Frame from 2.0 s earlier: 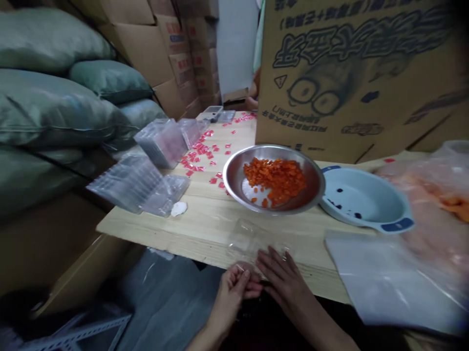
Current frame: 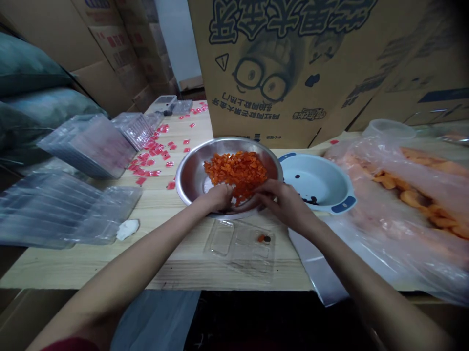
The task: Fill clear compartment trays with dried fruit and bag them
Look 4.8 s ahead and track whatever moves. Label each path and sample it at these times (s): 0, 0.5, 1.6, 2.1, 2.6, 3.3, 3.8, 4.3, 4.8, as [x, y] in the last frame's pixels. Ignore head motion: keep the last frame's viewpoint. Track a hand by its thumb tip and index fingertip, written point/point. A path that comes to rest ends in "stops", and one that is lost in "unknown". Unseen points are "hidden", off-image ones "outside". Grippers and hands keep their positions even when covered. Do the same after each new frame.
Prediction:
pinch of orange diced fruit: hidden [238, 185] [270, 225] [261, 236] [272, 252] stops
pinch of orange diced fruit: hidden [218, 185] [251, 247] [228, 215] [247, 238] [270, 265] stops
left hand: [230, 203]/[231, 203] [218, 186]/[217, 187] [257, 247]/[258, 246] [237, 226]/[234, 219] [266, 267]/[270, 272] [129, 222]/[134, 220] [188, 228]/[188, 231] [199, 207]/[203, 203] [191, 232]/[191, 222]
right hand: [259, 196]/[254, 197] [238, 189]/[236, 190] [275, 233]/[271, 224] [270, 240]/[262, 240] [282, 241]/[274, 236] [244, 204]/[232, 192] [271, 293]/[250, 278] [259, 297]/[242, 284] [240, 271]/[227, 261]

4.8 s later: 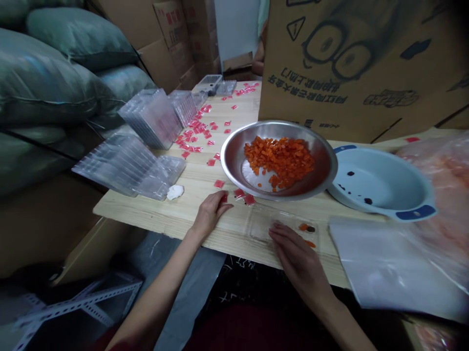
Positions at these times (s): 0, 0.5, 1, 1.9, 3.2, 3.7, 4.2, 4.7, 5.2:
orange dried fruit slices: hidden hidden hidden hidden hidden outside outside [291, 236] [286, 223]
small red sachet: [224, 198] [267, 222] [285, 224] stops
small red sachet: [239, 194] [239, 194] [239, 195] [239, 198] [280, 246] stops
left hand: [229, 204]/[229, 195] [269, 216]/[276, 216] [249, 198]/[250, 197] [251, 200]/[249, 201] unknown
right hand: [278, 245]/[267, 233] [281, 271]/[266, 259] [287, 254]/[278, 236] [294, 266]/[288, 244] unknown

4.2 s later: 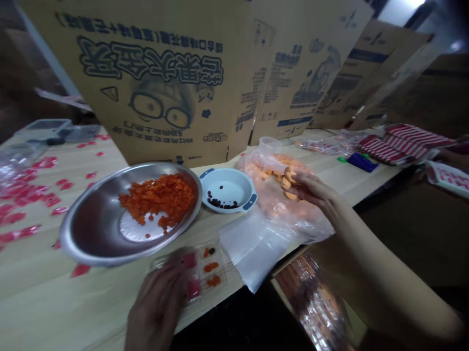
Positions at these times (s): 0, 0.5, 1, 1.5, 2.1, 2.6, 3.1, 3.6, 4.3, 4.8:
orange dried fruit slices: [289, 179] [170, 290] [173, 271] [161, 290] [141, 309] [122, 327] stops
left hand: [180, 281]/[187, 266] [164, 283]/[164, 277] [153, 276]/[152, 276] [157, 288]/[158, 288] [169, 304]/[162, 272] outside outside outside outside outside
right hand: [289, 175]/[286, 176] [167, 294]/[166, 279] [181, 265]/[182, 256] [156, 296]/[153, 262] [167, 278]/[157, 262] [169, 318]/[152, 296] [201, 270]/[187, 254] [179, 288]/[169, 274] [141, 307]/[133, 279] unknown

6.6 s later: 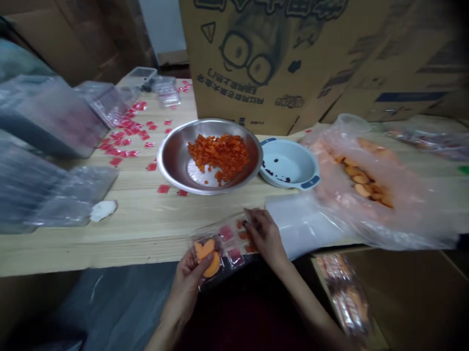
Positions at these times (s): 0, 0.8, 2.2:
clear compartment tray: [224, 249] [224, 236] [278, 228]
clear plastic lid: [224, 245] [224, 234] [278, 226]
orange dried fruit slices: [207, 256] [211, 250] [255, 241]
dark dried berry: [245, 223] [237, 208] [287, 208]
orange diced fruit piece: [240, 224] [234, 212] [283, 213]
pinch of orange diced fruit: [244, 235] [242, 218] [291, 221]
pinch of orange diced fruit: [251, 248] [250, 230] [300, 232]
small red sachet: [226, 233] [222, 224] [269, 224]
small red sachet: [234, 256] [238, 240] hidden
left hand: [215, 254]/[209, 241] [216, 246]/[211, 236] [265, 245]/[262, 237]
right hand: [252, 223]/[249, 212] [283, 228]/[290, 238] [273, 246]/[268, 251]

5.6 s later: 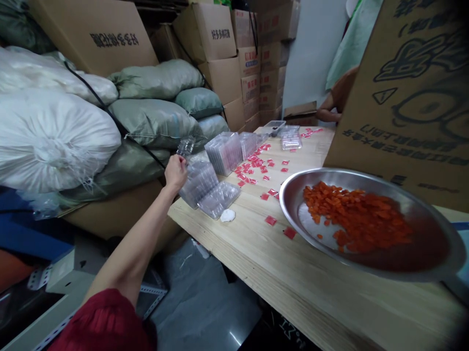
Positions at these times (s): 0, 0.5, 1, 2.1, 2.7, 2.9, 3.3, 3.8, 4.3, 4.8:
clear compartment tray: [186, 149] [308, 286] [342, 299] stops
pinch of orange diced fruit: hidden hidden hidden hidden hidden hidden hidden [362, 234] [389, 309] [383, 347]
left hand: [186, 164]/[188, 165] [309, 317]/[302, 326] [339, 227]/[340, 230] [386, 310]/[393, 321] [348, 236]/[356, 239] [346, 244]/[349, 246] [324, 224]/[328, 226] [335, 237]/[333, 236] [391, 338]/[397, 344] [330, 273]/[333, 273]

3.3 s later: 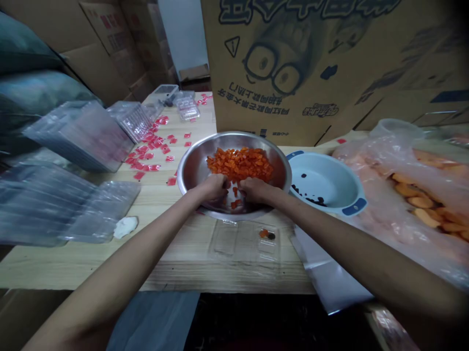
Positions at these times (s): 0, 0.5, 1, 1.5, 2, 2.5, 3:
small red sachet: [182, 206] [182, 206] [182, 206] [182, 206] [182, 206] [182, 206] [222, 249]
small red sachet: [200, 212] [200, 212] [200, 212] [200, 212] [200, 212] [207, 228] hidden
pinch of orange diced fruit: hidden [247, 187] [266, 236] [266, 266] stops
left hand: [224, 191]/[227, 191] [232, 198]/[231, 198] [266, 264]/[268, 267] [226, 240]/[229, 237] [184, 216]/[189, 210] [214, 230]/[222, 229] [227, 255]/[226, 256]
right hand: [247, 195]/[240, 194] [253, 193]/[247, 193] [271, 254]/[266, 258] [273, 269]/[266, 251] [264, 274]/[257, 253] [268, 280]/[259, 265] [269, 279]/[261, 265]

